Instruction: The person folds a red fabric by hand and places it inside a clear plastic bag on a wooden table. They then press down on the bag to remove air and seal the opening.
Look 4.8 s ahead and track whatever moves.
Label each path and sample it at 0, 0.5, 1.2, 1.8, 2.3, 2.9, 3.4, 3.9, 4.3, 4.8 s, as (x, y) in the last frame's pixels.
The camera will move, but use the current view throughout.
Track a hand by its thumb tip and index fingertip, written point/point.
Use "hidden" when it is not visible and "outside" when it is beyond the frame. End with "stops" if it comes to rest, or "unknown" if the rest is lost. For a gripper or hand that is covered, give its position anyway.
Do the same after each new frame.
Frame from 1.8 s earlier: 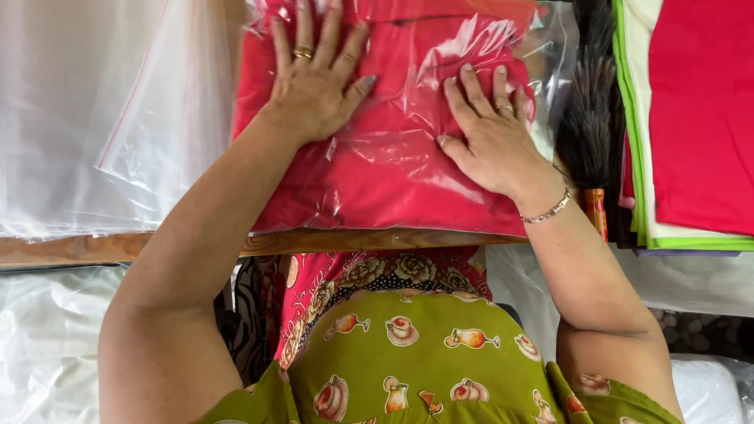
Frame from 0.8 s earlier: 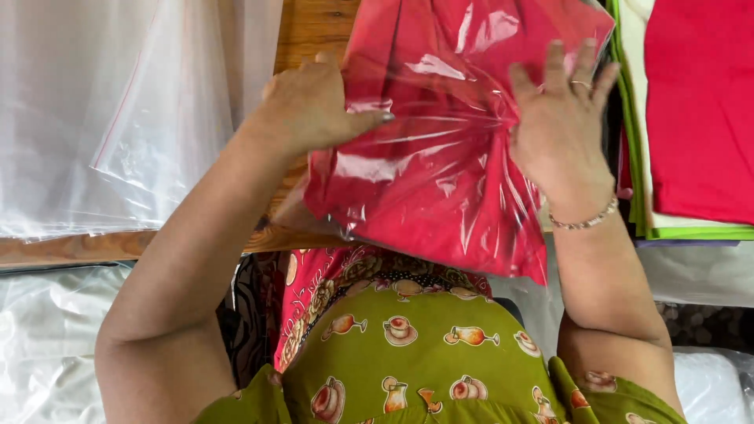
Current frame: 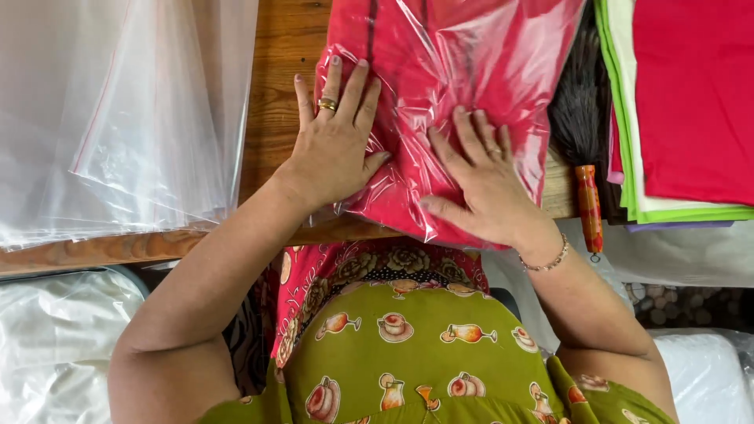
clear plastic bag with red fabric: (442, 94) (436, 95) (419, 86) (377, 87) (365, 82) (355, 82) (360, 100) (390, 121) (388, 130) (398, 75)
left hand: (392, 157)/(382, 83) (364, 239)/(362, 188) (275, 134)/(291, 128) (368, 143)/(363, 56) (393, 159)/(355, 89) (399, 135)/(356, 76) (394, 166)/(365, 95) (328, 109)/(315, 65) (368, 123)/(308, 63) unknown
right hand: (429, 194)/(433, 124) (466, 250)/(472, 205) (488, 151)/(494, 116) (416, 174)/(435, 131) (423, 155)/(441, 115) (420, 158)/(420, 114) (492, 45)/(506, 0) (501, 134)/(509, 145) (478, 100)/(489, 83) (502, 51)/(548, 1)

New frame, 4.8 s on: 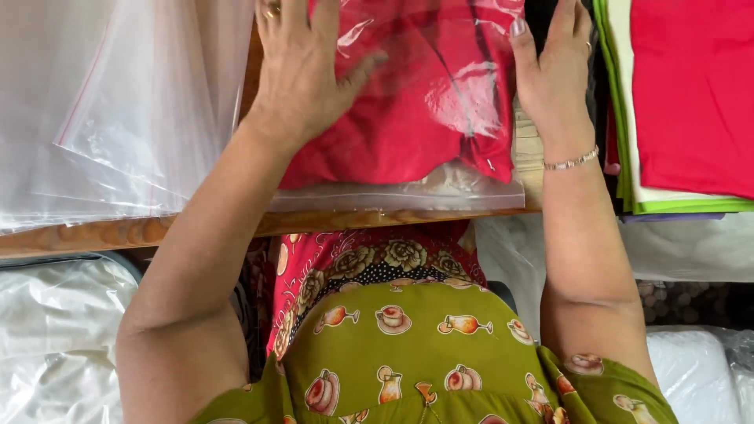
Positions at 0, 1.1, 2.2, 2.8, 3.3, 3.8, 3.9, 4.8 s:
right hand: (507, 35)/outside (444, 132)/(438, 112) (426, 140)/(422, 93) (430, 145)/(420, 105) (458, 170)/(458, 124) (471, 172)/(481, 85) (441, 107)/(471, 14) (387, 73)/(424, 7)

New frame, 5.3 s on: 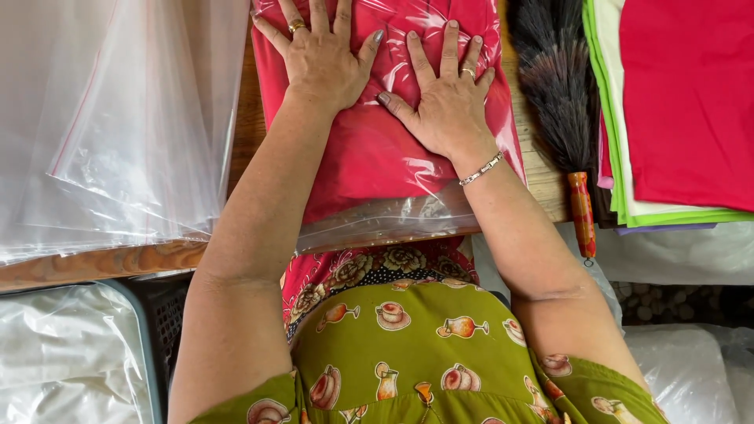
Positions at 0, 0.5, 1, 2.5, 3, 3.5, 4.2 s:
clear plastic bag with red fabric: (386, 88) (388, 88) (388, 87) (389, 82) (389, 90) (390, 95) (392, 103)
left hand: (380, 33)/outside (387, 41)/outside (387, 38)/outside (358, 2)/outside outside unknown
right hand: (381, 95)/(413, 33) (404, 73)/(429, 28) (389, 4)/outside (391, 15)/outside outside unknown

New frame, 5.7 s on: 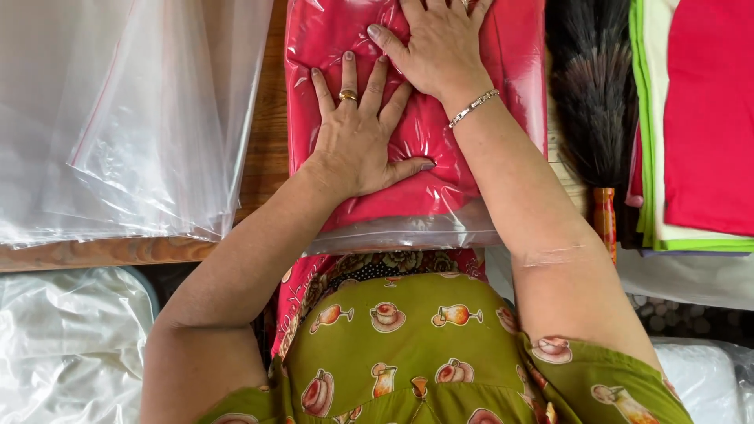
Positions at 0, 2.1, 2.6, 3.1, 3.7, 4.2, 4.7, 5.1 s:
clear plastic bag with red fabric: (416, 94) (416, 95) (415, 102) (416, 105) (419, 111) stops
right hand: (369, 26)/outside (365, 148)/(381, 79) (377, 146)/(384, 79) (443, 132)/(455, 79) (452, 139)/(466, 73) (445, 127)/(483, 74) (422, 204)/(427, 190) (409, 201)/(418, 179)

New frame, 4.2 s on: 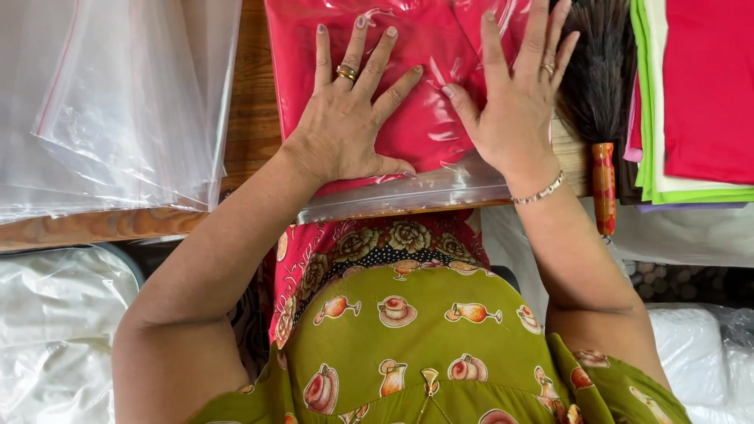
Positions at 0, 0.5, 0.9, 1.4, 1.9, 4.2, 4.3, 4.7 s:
clear plastic bag with red fabric: (410, 68) (408, 67) (407, 66) (396, 68) (399, 74) (425, 16) (424, 22) (425, 30)
left hand: (420, 177)/(421, 64) (422, 173)/(404, 71) (376, 187)/(384, 105) (361, 154)/(379, 113) (358, 149)/(382, 113) (383, 99)/(397, 20) (382, 102)/(385, 26) (378, 104)/(360, 96)
right hand: (440, 82)/(479, 20) (419, 163)/(423, 148) (404, 161)/(413, 138) (389, 189)/(402, 155) (369, 201)/(373, 177) unknown

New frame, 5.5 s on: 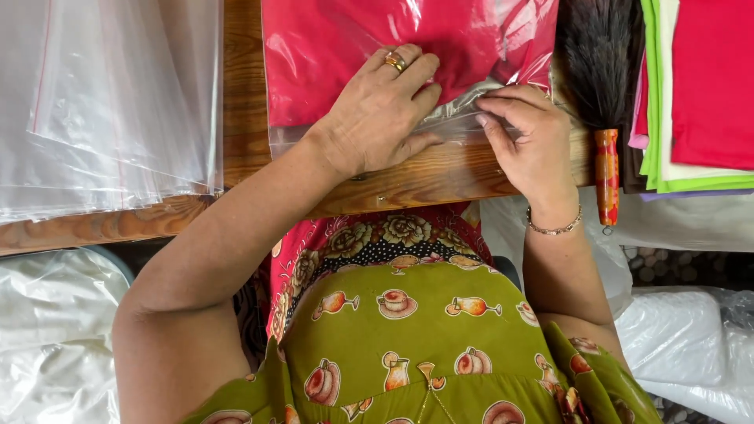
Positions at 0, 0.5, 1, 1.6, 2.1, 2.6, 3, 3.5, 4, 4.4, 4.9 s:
left hand: (439, 143)/(428, 91) (429, 126)/(434, 130) (436, 134)/(431, 137) (436, 139)/(433, 145) (438, 145)/(448, 140) (443, 147)/(455, 134) (447, 147)/(454, 133) (445, 148)/(458, 132) (447, 147)/(455, 138) (444, 145)/(452, 138) (440, 142)/(442, 137)
right hand: (479, 112)/(476, 103) (485, 130)/(487, 125) (486, 127)/(484, 127) (484, 141)/(480, 136) (479, 149)/(480, 139) (471, 151)/(472, 131) (466, 155)/(473, 137) (507, 148)/(519, 132) (518, 147)/(535, 130) (503, 151)/(523, 130) (438, 158)/(456, 130)

